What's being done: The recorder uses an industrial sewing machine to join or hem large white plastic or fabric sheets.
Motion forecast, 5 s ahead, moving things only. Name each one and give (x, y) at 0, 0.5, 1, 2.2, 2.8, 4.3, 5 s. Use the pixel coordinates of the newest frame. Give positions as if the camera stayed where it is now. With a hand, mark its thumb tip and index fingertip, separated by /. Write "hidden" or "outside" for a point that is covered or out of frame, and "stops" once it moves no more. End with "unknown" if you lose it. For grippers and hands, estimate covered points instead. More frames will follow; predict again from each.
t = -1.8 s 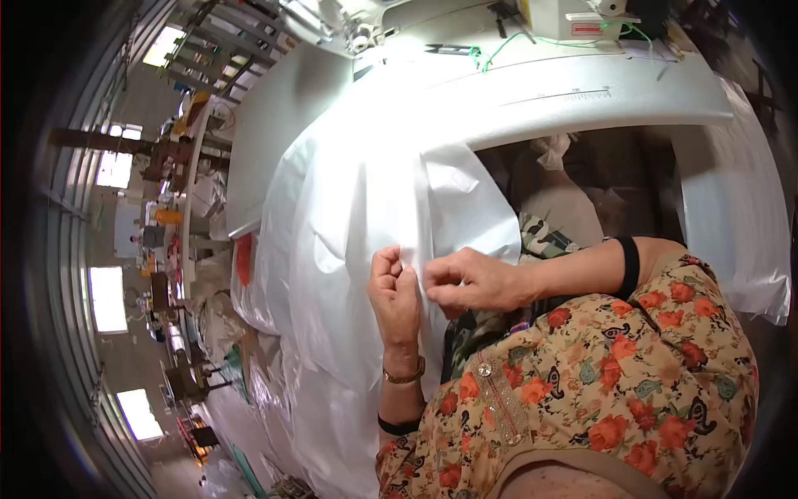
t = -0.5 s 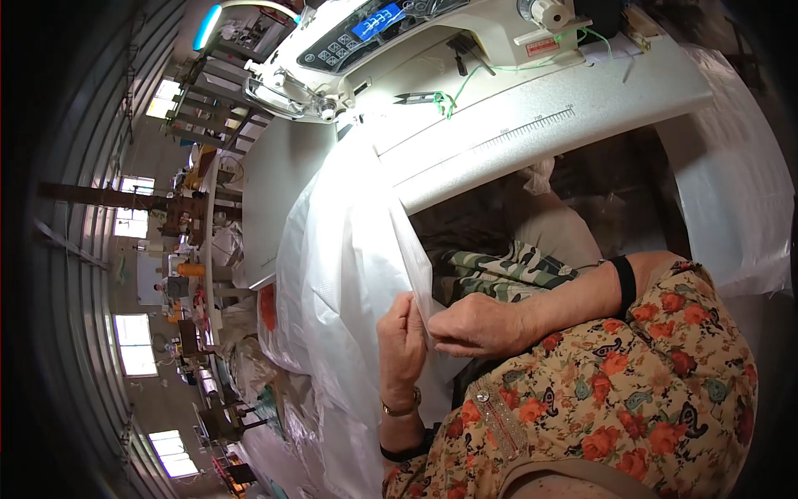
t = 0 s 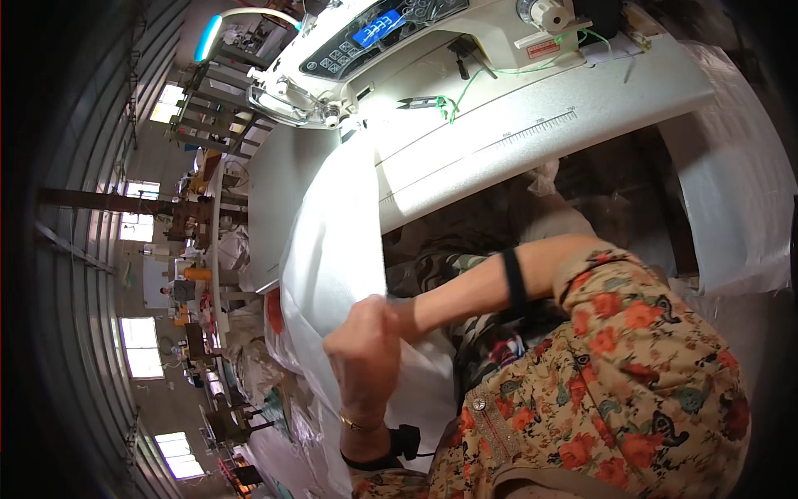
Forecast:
large white woven plastic sheet with clear liner: (334, 287) (346, 288) (362, 292) (336, 295) (345, 291) stops
left hand: (376, 307)/(373, 307) (431, 310)/(427, 316) (335, 211)/(325, 201) (366, 156)/(374, 158) (373, 149)/(379, 141) (375, 153)/(374, 148) (377, 154)/(373, 151)
right hand: (383, 329)/(382, 324) (402, 218)/(398, 210) (407, 225)/(407, 219) (375, 201)/(381, 193) (367, 140)/(370, 137) (387, 146)/(388, 143) (384, 143)/(389, 139)

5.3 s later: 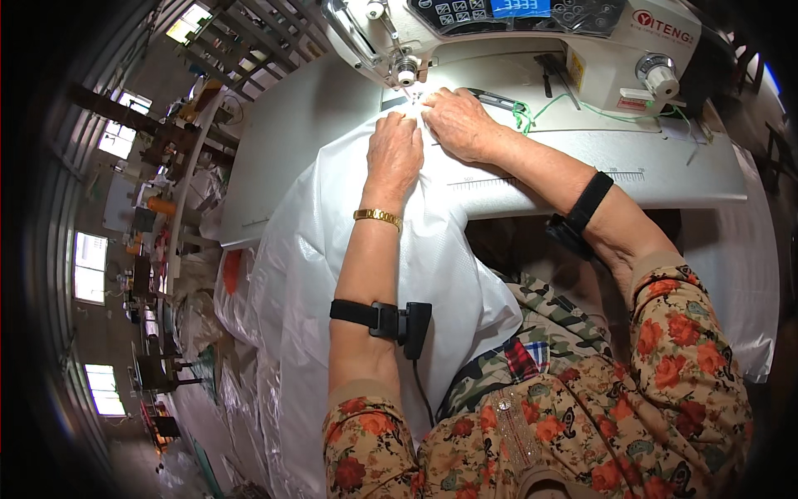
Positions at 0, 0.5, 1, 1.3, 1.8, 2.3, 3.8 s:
large white woven plastic sheet with clear liner: (339, 277) (362, 297) (368, 316) (363, 320) (362, 330) (367, 332) (370, 326)
left hand: (418, 131)/(414, 126) (451, 211)/(435, 201) (453, 349)/(442, 342) (435, 375)/(429, 362) (441, 348)/(425, 338) (425, 349)/(413, 333) (430, 334)/(436, 332)
right hand: (431, 127)/(437, 124) (488, 263)/(489, 245) (488, 288)/(484, 262) (464, 313)/(459, 304) (447, 360)/(444, 358) (433, 341)/(437, 334) (445, 404)/(448, 392)

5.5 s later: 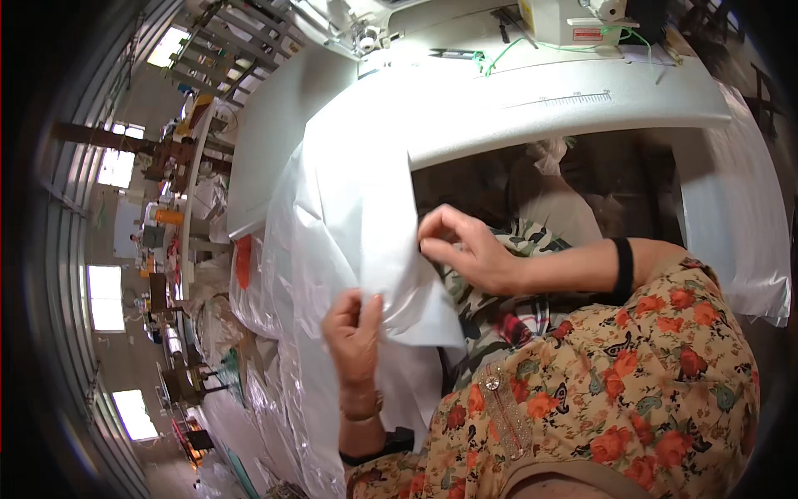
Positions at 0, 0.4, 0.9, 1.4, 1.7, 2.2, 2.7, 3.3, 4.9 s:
large white woven plastic sheet with clear liner: (355, 256) (320, 241) (351, 269) (353, 292) (352, 302) (350, 300) (348, 299) (346, 284) (361, 231)
left hand: (382, 293)/(384, 291) (354, 303)/(356, 304) (428, 296)/(426, 292) (425, 302)/(415, 277) (431, 289)/(416, 269) (410, 285)/(404, 270) (413, 277)/(407, 260) (394, 281)/(387, 265) (429, 253)/(430, 247)
right hand: (430, 264)/(429, 248) (329, 267)/(310, 249) (409, 216)/(408, 207) (422, 244)/(417, 238) (431, 256)/(425, 240) (424, 248)/(421, 236) (414, 243)/(417, 217) (404, 140)/(408, 114) (406, 113)/(415, 84)

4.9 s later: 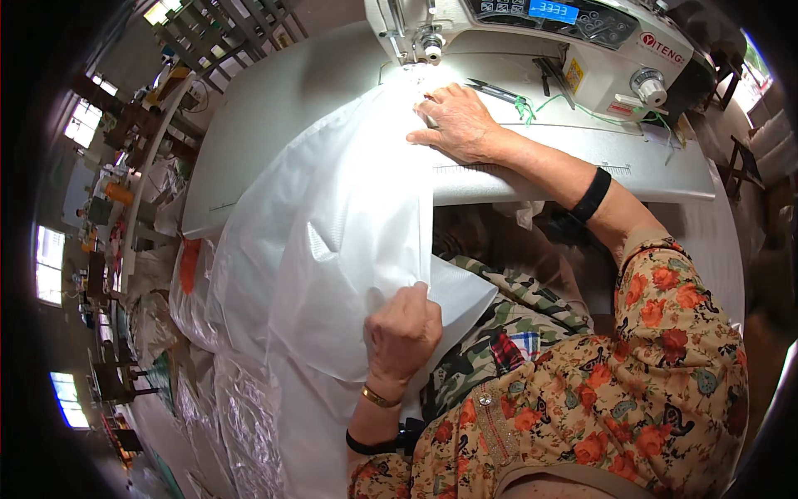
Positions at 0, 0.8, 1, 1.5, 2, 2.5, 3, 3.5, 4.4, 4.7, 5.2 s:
large white woven plastic sheet with clear liner: (343, 268) (310, 261) (302, 262) (311, 257) (309, 254) (305, 248) (165, 206) (241, 221) (244, 243) (255, 234) (253, 238)
left hand: (423, 302)/(425, 297) (409, 179)/(407, 186) (409, 158)/(410, 162) (408, 137)/(401, 145) (437, 177)/(429, 176) (394, 273)/(390, 264) (286, 300)/(285, 288) (413, 271)/(397, 241) (323, 253)/(332, 237) (367, 227)/(363, 199) (409, 173)/(405, 174)
right hand: (410, 141)/(422, 110) (405, 142)/(415, 123) (417, 133)/(413, 123) (414, 128)/(410, 120) (409, 152)/(411, 147) (404, 156)/(406, 150) (406, 152)/(412, 151) (399, 153)/(406, 150) (410, 160)/(415, 152) (412, 159)/(420, 154) (417, 153)/(419, 148)

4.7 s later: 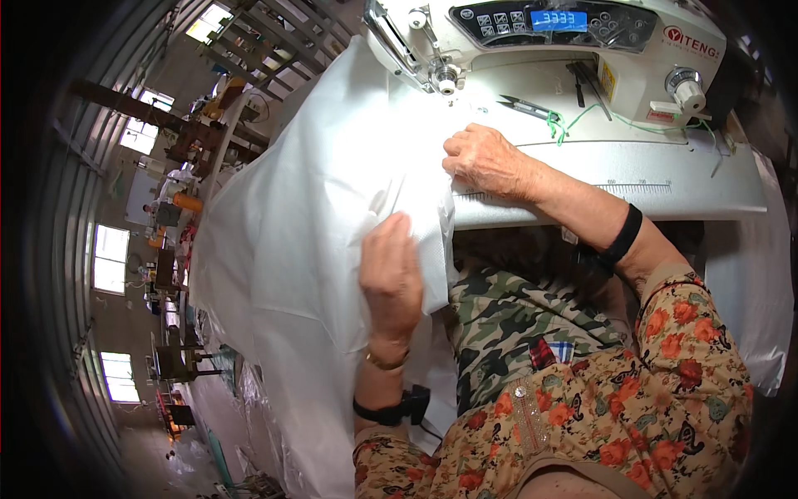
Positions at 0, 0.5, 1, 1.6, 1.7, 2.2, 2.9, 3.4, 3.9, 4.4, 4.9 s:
large white woven plastic sheet with clear liner: (318, 249) (317, 251) (316, 239) (318, 245) (326, 256) (347, 250) (351, 261) (356, 285) (338, 279) (340, 271) (363, 289)
left hand: (414, 243)/(410, 219) (455, 190)/(450, 191) (455, 175)/(451, 177) (447, 147)/(438, 143) (457, 178)/(439, 154) (421, 375)/(401, 366) (308, 315)/(296, 305) (468, 346)/(453, 329) (334, 301)/(338, 277) (301, 271)/(304, 253) (343, 301)/(347, 295)
right hand: (457, 175)/(465, 171) (461, 170)/(463, 165) (462, 152)/(467, 144) (456, 139)/(458, 131) (460, 141)/(462, 131) (480, 259)/(473, 244) (475, 341)/(468, 344) (473, 391)/(459, 376) (456, 258)/(454, 248) (399, 248)/(406, 258) (543, 277)/(536, 278)

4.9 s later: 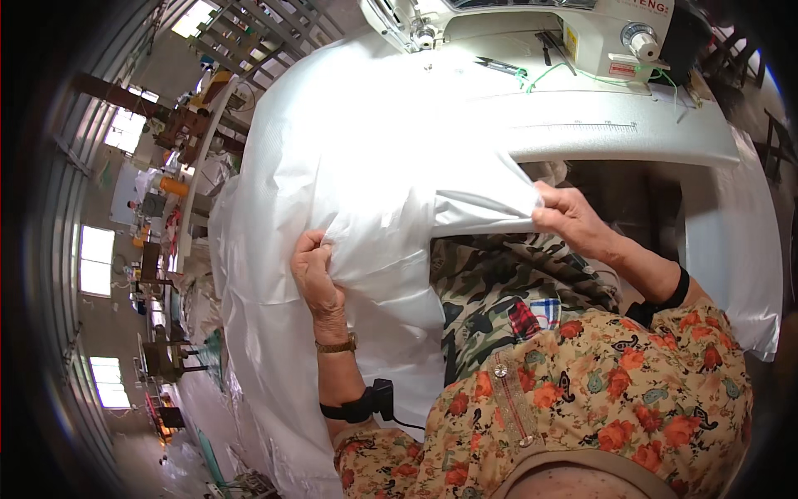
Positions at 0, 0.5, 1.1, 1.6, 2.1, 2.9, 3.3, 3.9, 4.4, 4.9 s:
large white woven plastic sheet with clear liner: (343, 231) (334, 253) (332, 270) (328, 281) (334, 285) (333, 287) (335, 291) (339, 289) (336, 299) (337, 300)
left hand: (323, 248)/(328, 242) (351, 248)/(359, 237) (410, 255)/(394, 239) (429, 245)/(418, 232) (418, 247)/(409, 234) (434, 226)/(444, 229) (431, 220)/(438, 231) (429, 211)/(434, 229) (450, 217)/(453, 240) (441, 248)/(442, 258)
right hand: (528, 218)/(520, 222) (486, 272)/(475, 256) (542, 271)/(550, 260) (485, 221)/(491, 208) (437, 221)/(458, 199) (453, 234)/(443, 223) (475, 259)/(467, 241) (519, 274)/(525, 269) (469, 314)/(477, 306) (462, 308)/(466, 293)

